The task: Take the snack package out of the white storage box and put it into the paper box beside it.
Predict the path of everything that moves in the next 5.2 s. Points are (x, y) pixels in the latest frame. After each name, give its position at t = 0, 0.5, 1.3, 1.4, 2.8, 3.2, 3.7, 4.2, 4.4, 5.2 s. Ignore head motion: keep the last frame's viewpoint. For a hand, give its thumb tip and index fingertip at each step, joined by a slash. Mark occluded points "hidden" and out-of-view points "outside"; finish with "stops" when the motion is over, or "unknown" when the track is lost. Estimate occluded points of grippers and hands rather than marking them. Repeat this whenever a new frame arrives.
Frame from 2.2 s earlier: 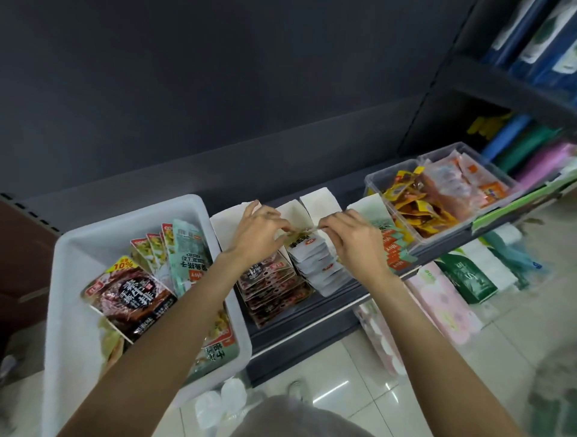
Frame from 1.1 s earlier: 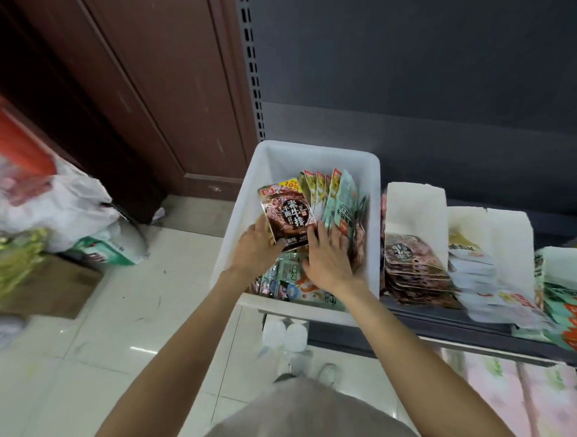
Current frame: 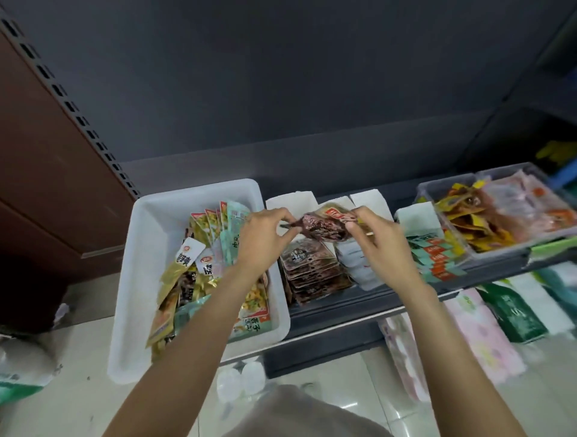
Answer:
dark red snack packet: (325, 224) (295, 241) stops
mint green snack packet: hidden hidden (202, 306) (200, 298) (398, 233) (472, 194) (424, 228) (427, 235) stops
left hand: (301, 227)/(295, 224) (278, 255)/(276, 223) (189, 320)/(176, 294) (188, 315)/(178, 294) (370, 237)/(368, 229) (423, 215)/(413, 194) (401, 228)/(397, 205) (396, 221)/(392, 207) (312, 254)/(305, 239) (203, 289)/(194, 266)
right hand: (348, 220)/(350, 225) (317, 249)/(297, 239) (203, 321)/(190, 295) (201, 303)/(196, 285) (413, 226)/(433, 215) (504, 195)/(501, 190) (445, 215)/(431, 214) (413, 216)/(399, 211) (341, 246)/(328, 251) (219, 260)/(225, 237)

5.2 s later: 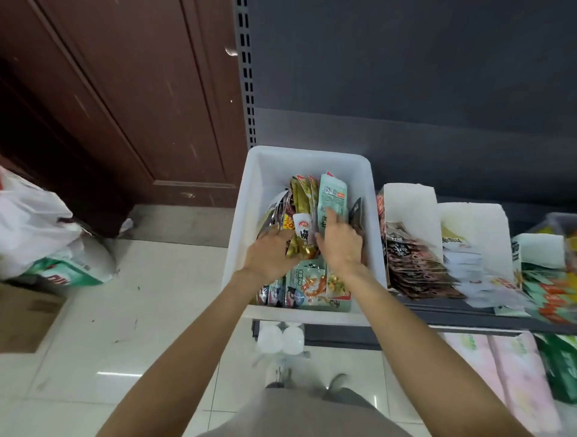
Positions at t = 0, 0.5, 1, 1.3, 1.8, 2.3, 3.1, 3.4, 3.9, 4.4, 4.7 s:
mint green snack packet: (333, 200) (320, 226) (371, 234) (471, 243) (561, 260) (546, 265) (545, 270) stops
gold and white konjac snack packet: (304, 234) (304, 234) (304, 234) (304, 234) (304, 234) (304, 234) (304, 234) (303, 234) (306, 207) (460, 233) (519, 236)
left hand: (301, 252)/(293, 228) (305, 226)/(302, 214) (356, 225)/(359, 212) (455, 232)/(458, 215) (525, 243)/(519, 224) (525, 244)/(526, 232) (310, 271)/(297, 237) (304, 250)/(291, 239) (302, 215)/(298, 224) (439, 231)/(437, 222) (493, 224)/(492, 218)
right hand: (319, 229)/(328, 209) (333, 216)/(328, 204) (387, 235)/(386, 228) (482, 251)/(486, 242) outside outside/(558, 235) (329, 235)/(310, 207) (311, 234)/(295, 210) (341, 199)/(345, 176) (471, 233)/(460, 234) (562, 243)/(559, 233)

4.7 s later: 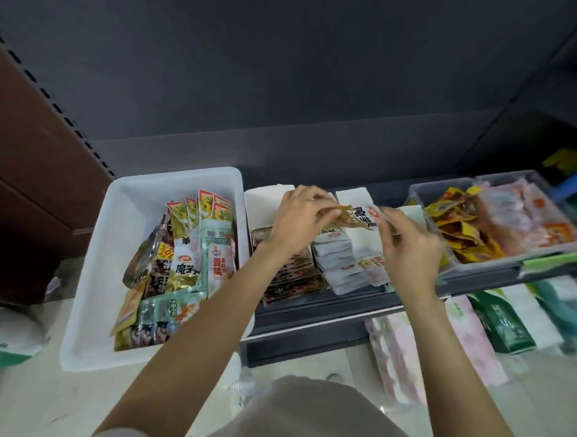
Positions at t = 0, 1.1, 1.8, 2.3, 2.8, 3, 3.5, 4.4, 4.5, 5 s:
gold and white konjac snack packet: (355, 216) (323, 227) (323, 227) (323, 227) hidden hidden hidden hidden hidden hidden
gold and white konjac snack packet: (144, 255) (144, 255) (140, 249) (140, 247) (256, 235) (311, 219) (326, 209) (328, 223) stops
white shrimp snack packet: (220, 268) (220, 268) (220, 268) (220, 268) (220, 268) (220, 268) (220, 268) (209, 279) (198, 279) (167, 259)
left hand: (337, 209)/(339, 203) (171, 291)/(171, 273) (154, 282)/(150, 260) (119, 254)/(124, 234) (241, 262)/(248, 242) (279, 213)/(286, 195) (312, 210)/(314, 207) (195, 270)/(195, 272) (180, 269)/(186, 270) (145, 246)/(152, 239)
right hand: (383, 215)/(380, 206) (202, 281)/(188, 271) (180, 313)/(177, 286) (168, 250)/(167, 231) (264, 243)/(288, 209) (321, 222)/(324, 213) (345, 198)/(335, 193) (215, 253)/(206, 241) (212, 259)/(204, 245) (179, 244)/(187, 243)

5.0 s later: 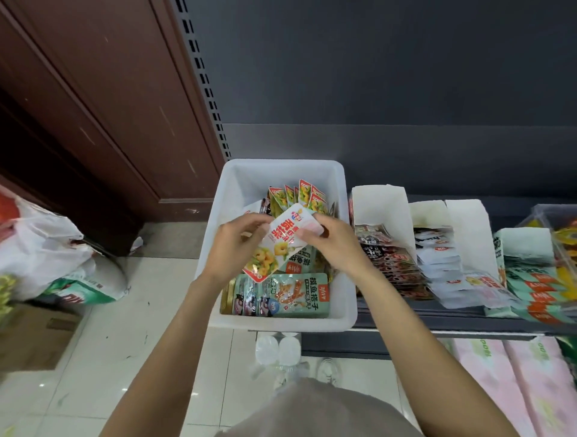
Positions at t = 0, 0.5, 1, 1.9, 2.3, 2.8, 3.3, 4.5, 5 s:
white shrimp snack packet: (282, 241) (513, 254) (520, 265) (476, 272) (476, 272) (476, 272) (476, 272) hidden hidden
white shrimp snack packet: hidden hidden hidden hidden (281, 198) (274, 200) (268, 172) (481, 272) (475, 265)
left hand: (267, 226)/(275, 221) (463, 242)/(469, 232) (440, 241)/(444, 228) (315, 219)/(316, 212) (302, 239)/(288, 217) (273, 202)/(276, 204) (243, 166)/(235, 165) (464, 253)/(484, 241) (307, 205)/(310, 199)
right hand: (297, 230)/(300, 229) (553, 263)/(554, 251) (557, 276)/(534, 260) (407, 231)/(391, 224) (301, 219)/(306, 188) (292, 210)/(295, 195) (293, 195)/(300, 184) (498, 292)/(489, 275) (387, 208)/(369, 203)

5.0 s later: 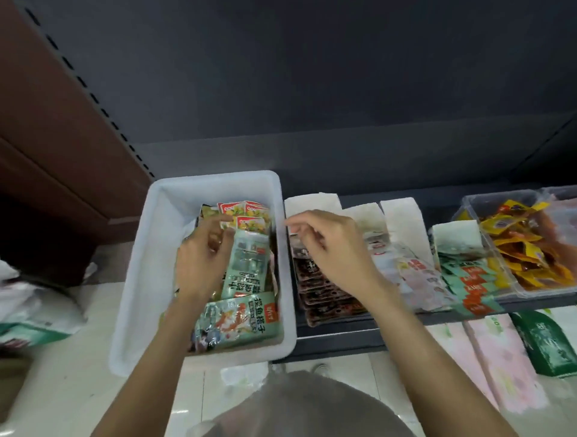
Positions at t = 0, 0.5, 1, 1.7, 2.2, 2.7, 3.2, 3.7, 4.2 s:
white shrimp snack packet: (232, 211) (230, 217) (187, 212) (431, 223) (412, 266) (412, 259) stops
white shrimp snack packet: hidden hidden (229, 217) (229, 217) (229, 217) (229, 217) (229, 217) (205, 210) (242, 215)
left hand: (228, 228)/(232, 220) (223, 228)/(217, 230) (166, 216)/(166, 210) (413, 214)/(413, 212) (393, 258)/(404, 256) (250, 223)/(251, 216) (218, 238)/(214, 241) (193, 210)/(189, 207) (225, 224)/(201, 205)
right hand: (304, 225)/(286, 221) (238, 255)/(240, 227) (212, 234)/(225, 212) (475, 227)/(467, 225) (441, 282)/(431, 259) (346, 229)/(326, 217) (220, 273)/(238, 234) (216, 264)/(233, 227) (257, 219)/(256, 212)

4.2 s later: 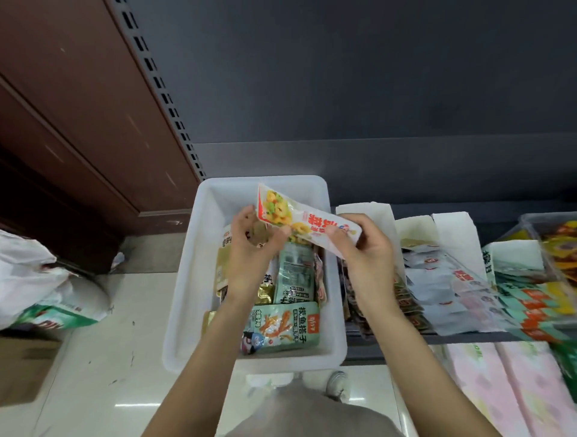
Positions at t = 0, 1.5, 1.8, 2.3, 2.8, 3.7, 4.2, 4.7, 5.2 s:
white shrimp snack packet: (307, 221) (462, 267) (462, 267) (462, 267) (462, 267) hidden hidden hidden hidden
white shrimp snack packet: hidden hidden (278, 237) (253, 233) (232, 214) (547, 259) (470, 256) (460, 261) (460, 261)
left hand: (290, 228)/(264, 208) (295, 267)/(282, 260) (283, 277)/(279, 277) (253, 243)/(252, 231) (209, 213)/(195, 204) (501, 239)/(507, 236) (473, 245)/(471, 244) (337, 221)/(343, 220) (258, 249)/(251, 242)
right hand: (327, 228)/(330, 221) (324, 278)/(303, 262) (297, 270)/(284, 244) (256, 259)/(256, 231) (253, 241)/(260, 211) outside (511, 264)/(490, 245) (415, 247)/(397, 239) (269, 271)/(270, 239)

